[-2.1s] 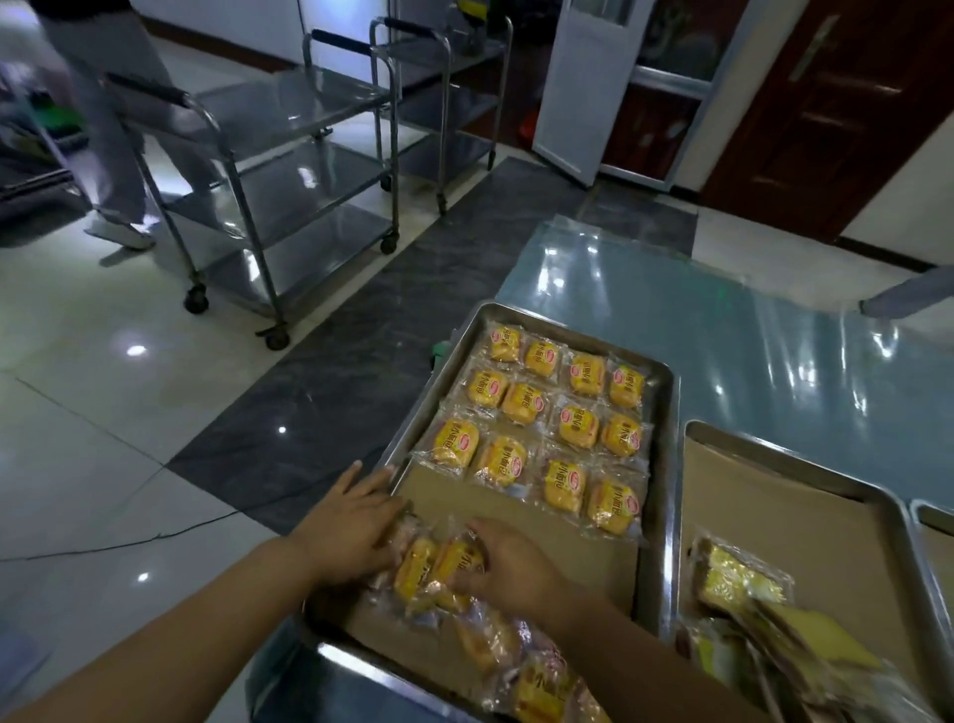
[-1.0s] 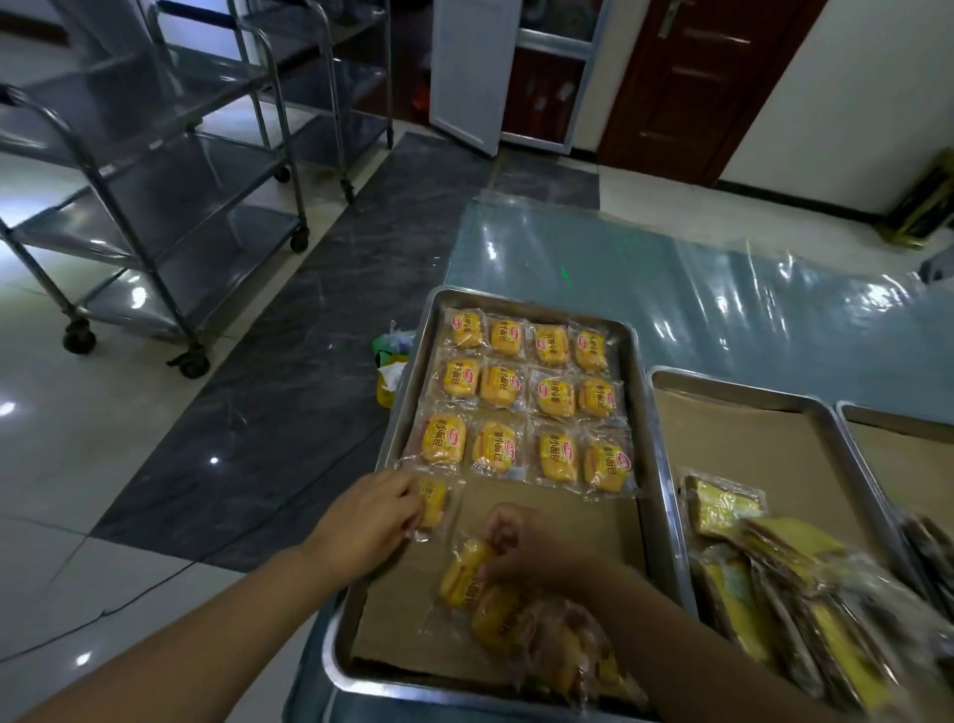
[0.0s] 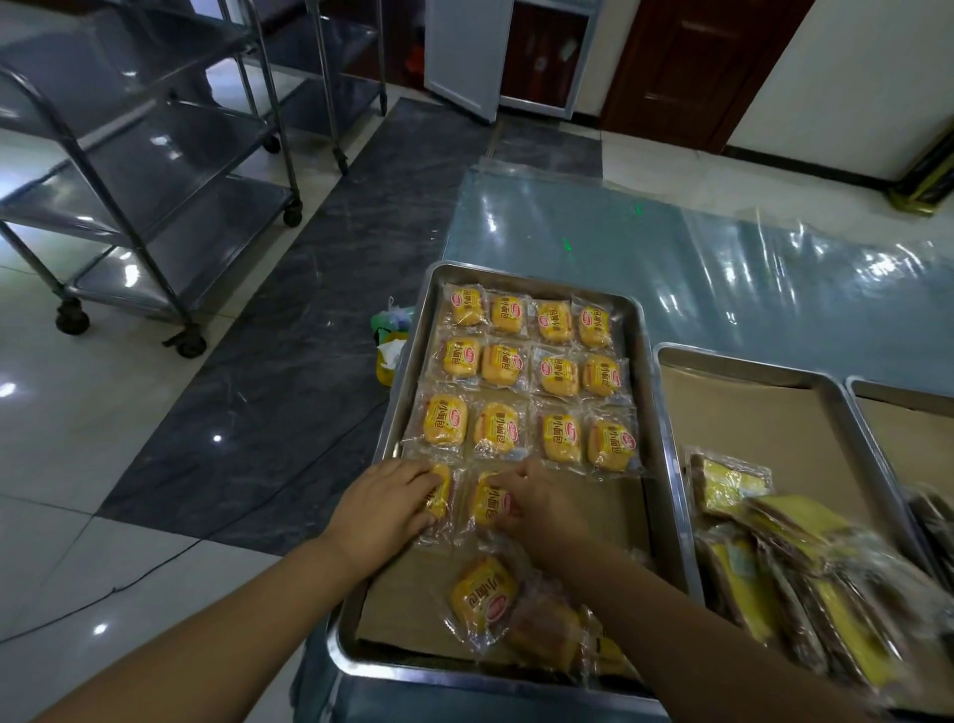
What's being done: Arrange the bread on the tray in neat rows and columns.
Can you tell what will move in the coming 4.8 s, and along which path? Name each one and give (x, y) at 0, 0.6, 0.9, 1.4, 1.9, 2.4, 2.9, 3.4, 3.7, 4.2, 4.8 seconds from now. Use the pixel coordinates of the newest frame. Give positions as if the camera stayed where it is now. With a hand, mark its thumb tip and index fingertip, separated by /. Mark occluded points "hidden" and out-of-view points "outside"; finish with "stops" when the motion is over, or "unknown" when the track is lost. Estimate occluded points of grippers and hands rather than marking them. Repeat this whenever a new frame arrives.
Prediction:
wrapped small yellow bun: (483, 593) (480, 586) (434, 583) (404, 589) hidden hidden hidden hidden (408, 585) stops
wrapped small yellow bun: (546, 629) (546, 629) (546, 629) (539, 622) (543, 615) (489, 610) (487, 604) (490, 607) (499, 618) stops
wrapped small yellow bun: (595, 561) (595, 561) (595, 561) (595, 561) (595, 561) (595, 561) (595, 561) (595, 561) (595, 561) (573, 531) (552, 506)
wrapped small yellow bun: (649, 617) (649, 617) (649, 617) (649, 617) (649, 617) (649, 617) (649, 617) (649, 617) (649, 617) (649, 617) (647, 574)
left hand: (433, 522)/(443, 474) (452, 615)/(458, 564) (433, 590)/(436, 519) (395, 586)/(408, 537) (459, 603)/(451, 520) (426, 602)/(445, 550) (464, 667)/(478, 594) (491, 614)/(509, 556) (583, 557)/(597, 514) (586, 518)/(577, 507) (575, 555)/(569, 499)
right hand: (493, 518)/(484, 477) (496, 567)/(508, 570) (438, 565)/(432, 568) (536, 558)/(528, 565) (522, 610)/(541, 593) (494, 571)/(495, 569) (471, 645)/(471, 565) (528, 596)/(515, 555) (649, 547)/(626, 522) (653, 559)/(629, 511) (637, 529)/(627, 530)

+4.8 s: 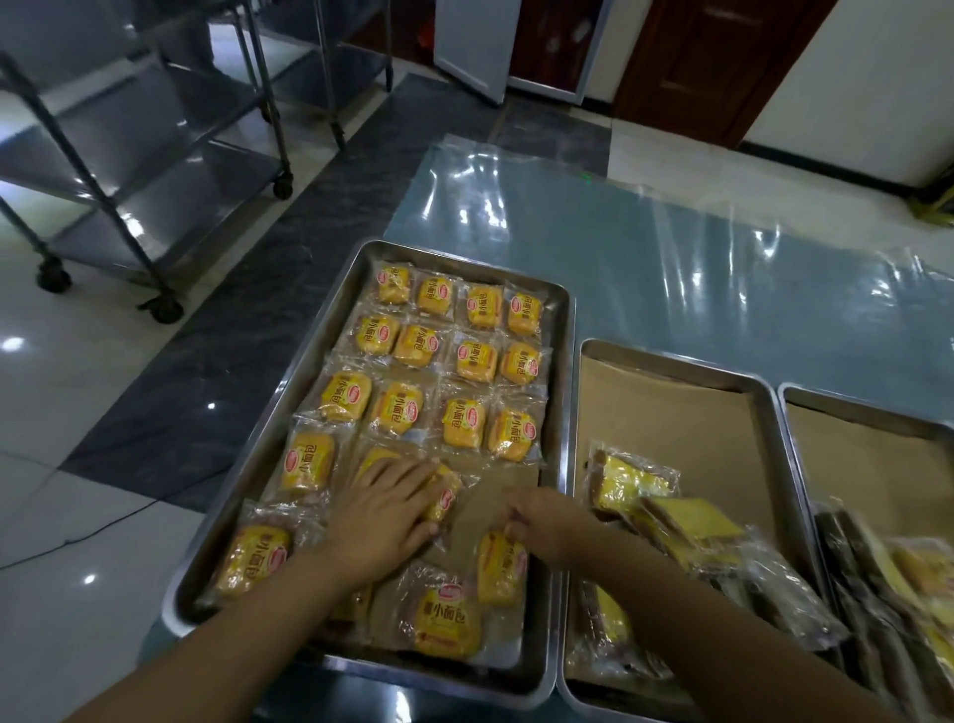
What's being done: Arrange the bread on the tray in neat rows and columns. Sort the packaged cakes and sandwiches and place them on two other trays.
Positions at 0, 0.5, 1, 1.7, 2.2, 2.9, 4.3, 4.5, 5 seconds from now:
wrapped small yellow bun: (501, 565) (499, 516) (503, 505) stops
wrapped small yellow bun: (446, 619) (446, 619) (446, 619) (427, 591) (412, 600) (421, 605) stops
wrapped small yellow bun: (924, 566) (924, 566) (924, 566) (924, 566) (924, 566) (924, 566) hidden (942, 574) outside
wrapped yellow cake slice: hidden hidden hidden hidden hidden (893, 604) outside outside outside
left hand: (437, 540)/(443, 484) (455, 517)/(447, 455) (423, 520)/(439, 463) (333, 572)/(355, 482) (339, 568)/(342, 472) (440, 561)/(455, 496) (908, 578)/(919, 553) (949, 585)/(950, 552) outside/(940, 539)
right hand: (501, 519)/(493, 520) (493, 497)/(492, 461) (456, 552)/(455, 535) (446, 569)/(443, 579) (429, 588)/(454, 563) (475, 584)/(485, 533) outside/(950, 574) outside outside

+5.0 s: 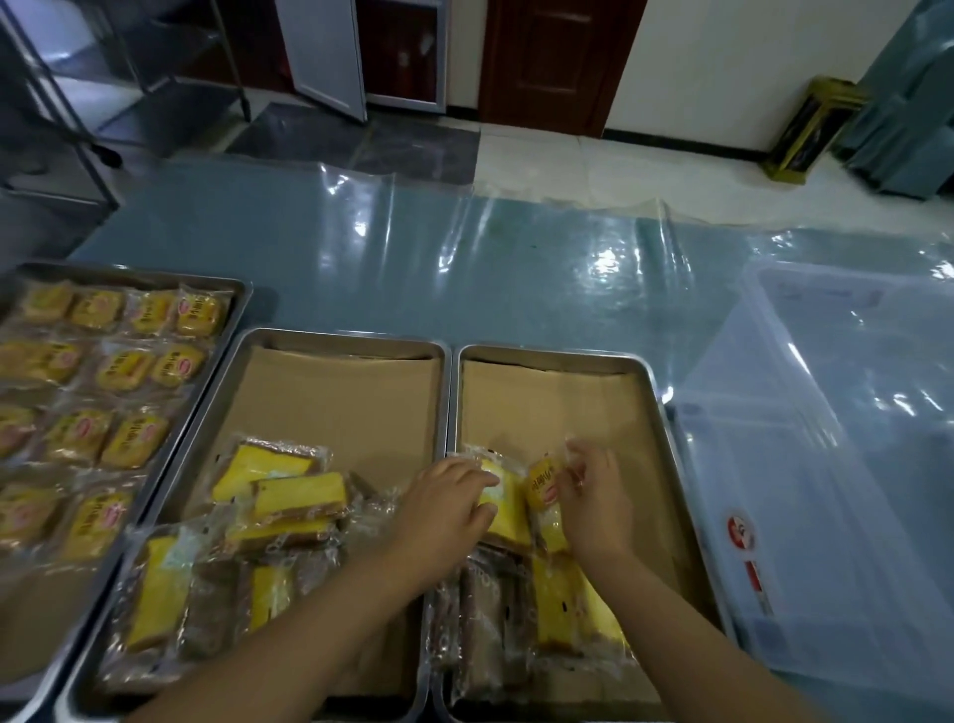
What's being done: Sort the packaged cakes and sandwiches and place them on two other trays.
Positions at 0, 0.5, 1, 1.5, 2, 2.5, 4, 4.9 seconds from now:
wrapped small yellow bun: (547, 499) (294, 478) outside outside outside outside hidden hidden
wrapped yellow cake slice: (259, 470) (259, 470) (259, 470) (259, 470) (259, 470) (259, 470) (242, 478) (269, 399)
wrapped yellow cake slice: (300, 495) (300, 495) (300, 495) (300, 495) (300, 495) (300, 495) (337, 432) (332, 409)
wrapped yellow cake slice: (504, 502) (523, 497) stops
left hand: (496, 497)/(502, 466) (292, 476)/(285, 430) outside outside outside outside (215, 429)/(229, 429) (266, 443)/(289, 409)
right hand: (559, 467)/(565, 442) (323, 466)/(313, 469) outside outside outside outside/(23, 521) (324, 432)/(334, 433) (335, 394)/(344, 390)

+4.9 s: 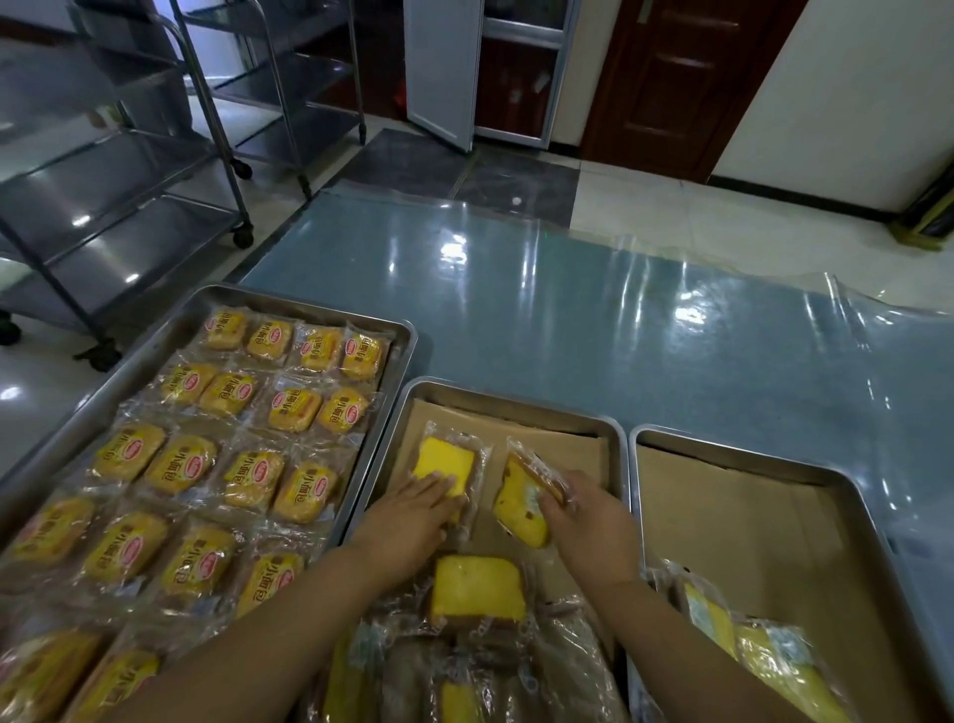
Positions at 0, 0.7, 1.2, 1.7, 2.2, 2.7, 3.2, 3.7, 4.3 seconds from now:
wrapped yellow cake slice: (443, 468) (434, 444) stops
wrapped yellow cake slice: (523, 499) (500, 472) (501, 456) stops
wrapped yellow cake slice: (479, 589) (479, 589) (479, 589) (476, 586) (478, 603) (520, 527) (581, 472) (575, 457) (575, 473)
left hand: (445, 523)/(465, 484) (419, 478)/(457, 449) (426, 475)/(456, 444) (464, 574)/(459, 533) (464, 588)/(447, 547) (496, 478)/(494, 445) (499, 486)/(503, 435) (494, 485)/(500, 435) (427, 544)/(441, 504)
right hand: (540, 489)/(545, 484) (501, 522)/(499, 484) (531, 506)/(501, 460) (491, 596)/(485, 548) (487, 621)/(485, 565) (548, 528)/(540, 493) (607, 499)/(607, 461) (535, 497)/(556, 443) (530, 538)/(516, 509)

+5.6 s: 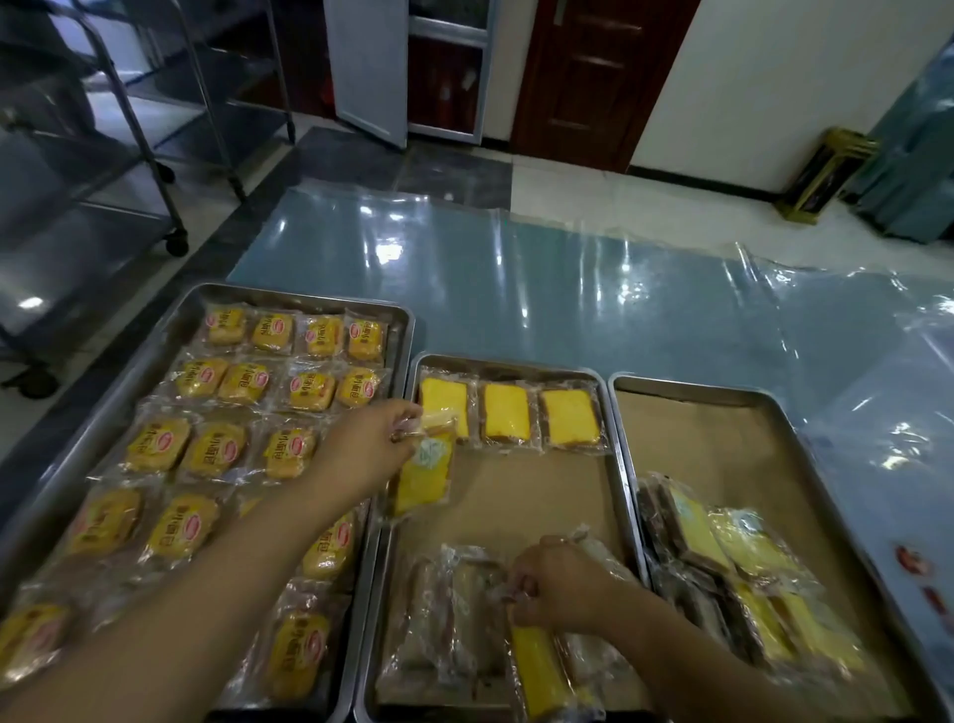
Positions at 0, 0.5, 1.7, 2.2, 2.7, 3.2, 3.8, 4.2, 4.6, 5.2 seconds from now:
wrapped yellow cake slice: (425, 468) (440, 490) stops
wrapped yellow cake slice: (538, 666) (540, 660) (523, 480) (502, 495) (515, 490) (525, 493) stops
wrapped brown sandwich: (474, 614) (474, 614) (474, 614) (474, 614) (474, 614) (474, 618) (520, 520) (625, 424) (670, 417) (663, 429)
wrapped brown sandwich: (582, 578) (582, 578) (582, 578) (575, 574) (568, 570) (561, 565) (568, 561) (656, 523) (752, 474) (702, 438)
left hand: (415, 438)/(421, 404) (413, 525)/(440, 521) (444, 521)/(465, 492) (459, 512)/(465, 481) (475, 531)/(485, 485) (477, 559)/(459, 550) (499, 460)/(500, 463) (586, 385)/(598, 384) (650, 383)/(667, 379) (678, 440)/(678, 402)
right hand: (512, 604)/(510, 584) (509, 606)/(501, 589) (550, 445)/(550, 448) (503, 496)/(511, 449) (504, 524)/(497, 472) (575, 557)/(567, 521) (560, 583)/(582, 521) (695, 498)/(711, 474) (792, 444)/(811, 432) (735, 434)/(738, 403)

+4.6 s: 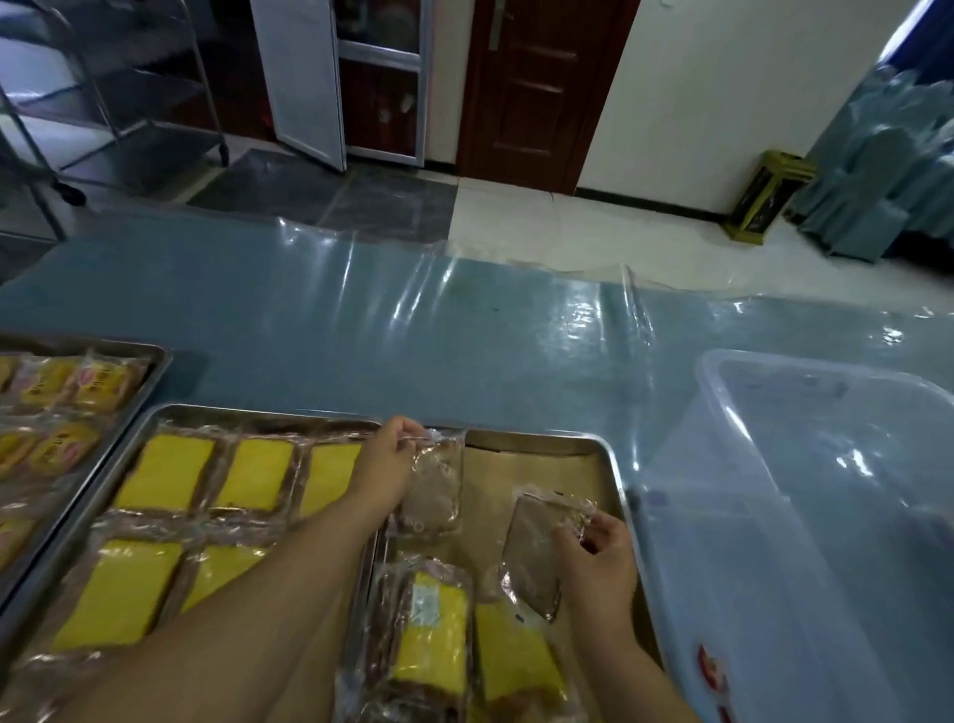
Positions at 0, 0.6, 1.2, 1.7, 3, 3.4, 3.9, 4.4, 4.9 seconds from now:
wrapped yellow cake slice: (432, 634) (432, 634) (432, 634) (433, 630) (291, 608) (285, 599) (273, 598) (250, 627) (250, 627)
wrapped brown sandwich: (429, 483) (447, 492) (445, 485) stops
wrapped brown sandwich: (538, 552) (515, 494) stops
left hand: (407, 440)/(423, 436) (455, 508)/(463, 459) (456, 509)/(461, 456) (417, 667)/(429, 567) (230, 618)/(238, 548) (238, 653)/(224, 567) (180, 646)/(187, 561) outside outside
right hand: (552, 522)/(577, 506) (528, 498)/(538, 458) (486, 507)/(502, 458) (457, 596)/(442, 557) (307, 620)/(326, 582) (282, 658)/(282, 582) (278, 646)/(273, 584) outside outside

